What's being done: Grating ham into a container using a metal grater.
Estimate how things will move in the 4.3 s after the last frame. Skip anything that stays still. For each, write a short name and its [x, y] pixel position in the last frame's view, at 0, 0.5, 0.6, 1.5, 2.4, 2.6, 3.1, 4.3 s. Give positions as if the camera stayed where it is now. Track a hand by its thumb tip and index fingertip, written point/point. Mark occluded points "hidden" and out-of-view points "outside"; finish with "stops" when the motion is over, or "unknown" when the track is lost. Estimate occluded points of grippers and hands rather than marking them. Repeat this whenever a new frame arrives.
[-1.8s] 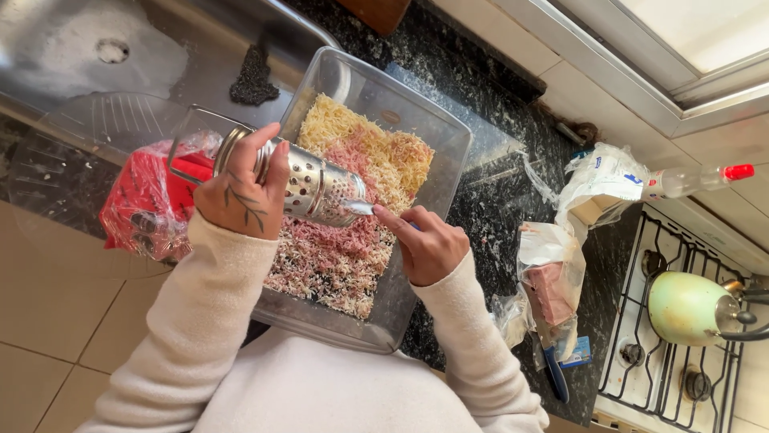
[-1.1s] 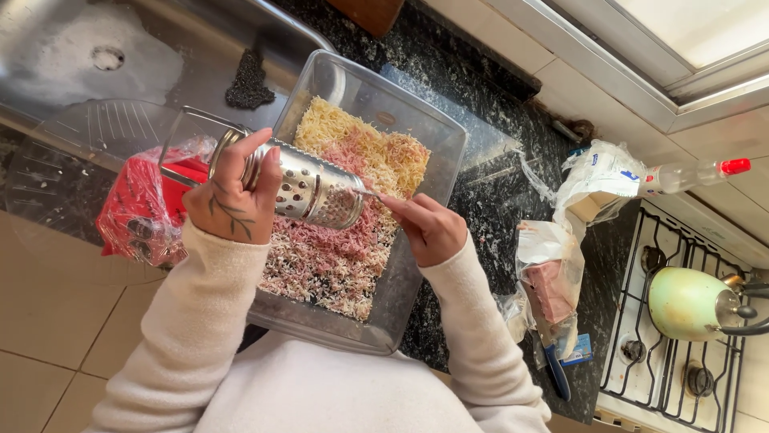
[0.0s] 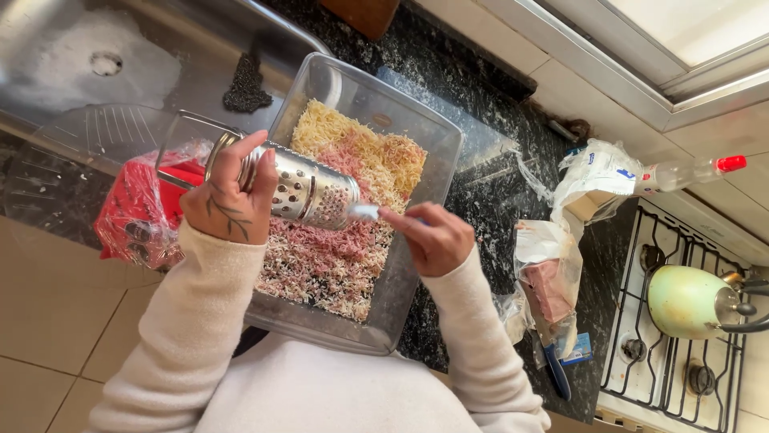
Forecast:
cylindrical metal grater: [288, 186] [287, 189] [286, 188] [283, 193] [284, 192] [281, 191] [294, 199] [279, 204]
blue-handled spoon: [382, 215] [362, 239] [371, 228] [362, 212] [342, 237] [344, 251] [381, 249] [420, 222]
left hand: [271, 154]/[260, 135] [267, 152]/[256, 134] [266, 155]/[255, 134] [265, 156]/[252, 137] [268, 159]/[255, 136] [264, 155]/[251, 136] [259, 151]/[250, 135] [261, 189]/[255, 159]
right hand: [403, 221]/[382, 211] [389, 239]/[364, 229] [397, 228]/[375, 222] [389, 225]/[374, 207] [372, 239]/[353, 226] [378, 253]/[354, 241] [371, 244]/[369, 234] [452, 246]/[438, 224]

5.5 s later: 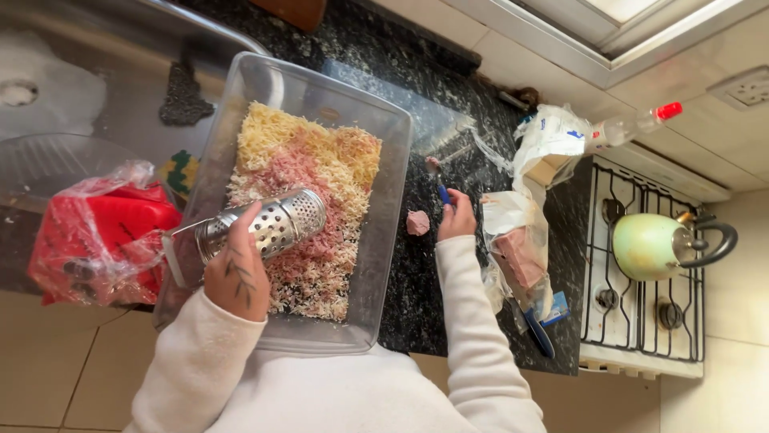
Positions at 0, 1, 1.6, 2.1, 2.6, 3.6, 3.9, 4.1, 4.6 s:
cylindrical metal grater: [264, 227] [261, 233] [249, 235] [254, 235] [253, 235] [252, 237] [258, 237] [263, 234] [255, 236]
blue-handled spoon: [441, 185] [421, 191] stops
small chunk of ham: [417, 223] [384, 185] [295, 204] [299, 195] [299, 210] [291, 203] [298, 201] [305, 190] [295, 208]
left hand: [252, 238]/[253, 204] [267, 252]/[238, 221] [271, 249]/[243, 224] [275, 251]/[245, 225] stops
right hand: [449, 204]/[451, 190] [382, 192]/[388, 171] [287, 217]/[289, 206] [293, 203]/[295, 183] [292, 216]/[293, 205] [288, 205]/[288, 191] [295, 201]/[295, 189] [298, 192]/[297, 185] [292, 212]/[293, 199]

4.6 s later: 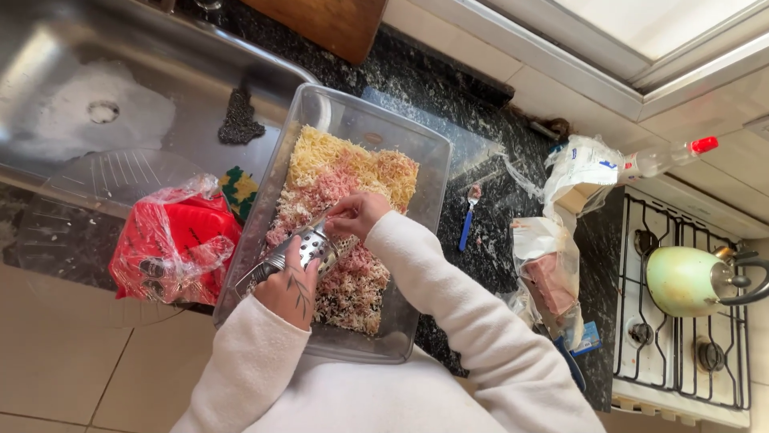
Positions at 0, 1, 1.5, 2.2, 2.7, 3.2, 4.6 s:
right hand: [331, 227]/[332, 215] [333, 241]/[325, 218] [330, 242]/[318, 219] [343, 222]/[327, 208] [336, 238]/[322, 226] [344, 229]/[332, 214] [348, 233]/[338, 224]

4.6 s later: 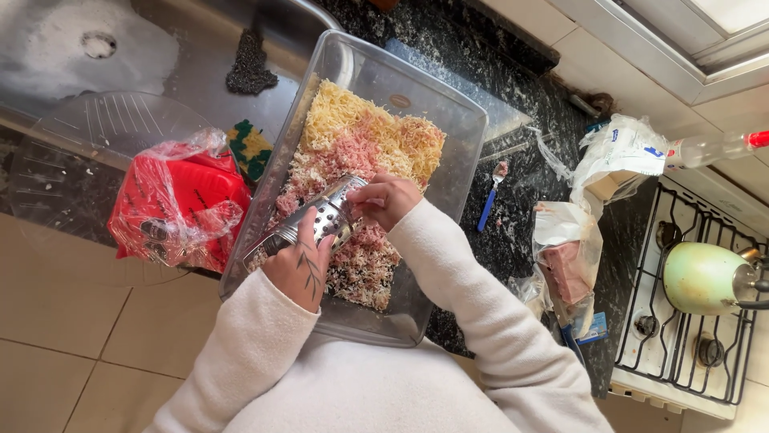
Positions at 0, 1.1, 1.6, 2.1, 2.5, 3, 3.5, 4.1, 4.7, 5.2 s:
cylindrical metal grater: [311, 224] [312, 229] [319, 227] [317, 227] [318, 227] [325, 225] [325, 226] [328, 225] [328, 227] [317, 225]
small chunk of ham: [358, 201] [352, 201] [355, 194] [348, 209] [351, 204] [371, 190] [373, 178] [415, 172] [477, 218] [477, 216]
left hand: [330, 242]/[307, 209] [329, 260]/[302, 208] [329, 261]/[301, 210] [328, 259]/[303, 208] [329, 259]/[301, 208] [332, 263]/[304, 209] [332, 261]/[303, 207] [328, 261]/[310, 207] stops
right hand: [361, 208]/[352, 198] [355, 212]/[343, 199] [358, 205]/[347, 190] [351, 213]/[337, 204] [359, 208]/[341, 195] [371, 190]/[361, 180] [374, 190]/[371, 168] [409, 185]/[409, 157] [474, 217]/[478, 198] [362, 210]/[352, 178]

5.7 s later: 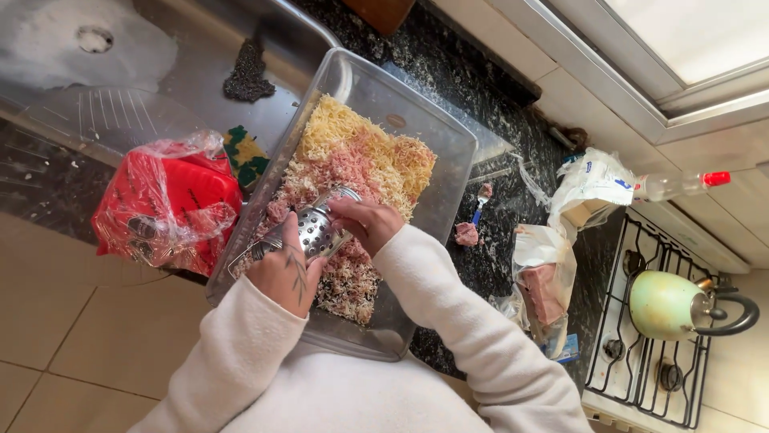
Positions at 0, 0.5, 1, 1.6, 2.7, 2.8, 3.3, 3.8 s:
right hand: [340, 221]/[331, 204] [341, 224]/[324, 208] [349, 212]/[337, 197] [350, 224]/[333, 217] [340, 239]/[333, 231] [343, 230]/[334, 225] [348, 226]/[337, 218] [343, 227]/[340, 210]

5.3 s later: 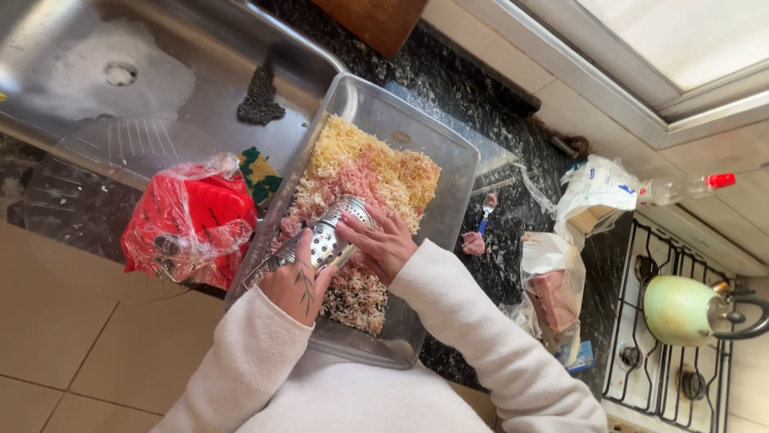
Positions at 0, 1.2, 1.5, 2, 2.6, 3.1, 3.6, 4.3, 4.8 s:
right hand: [356, 258]/[340, 226] [369, 217]/[364, 194] [354, 234]/[358, 198] [354, 253]/[340, 219] [357, 244]/[348, 211] [359, 235]/[360, 206] [364, 232]/[356, 226] [373, 241]/[350, 227] [366, 260]/[350, 224]

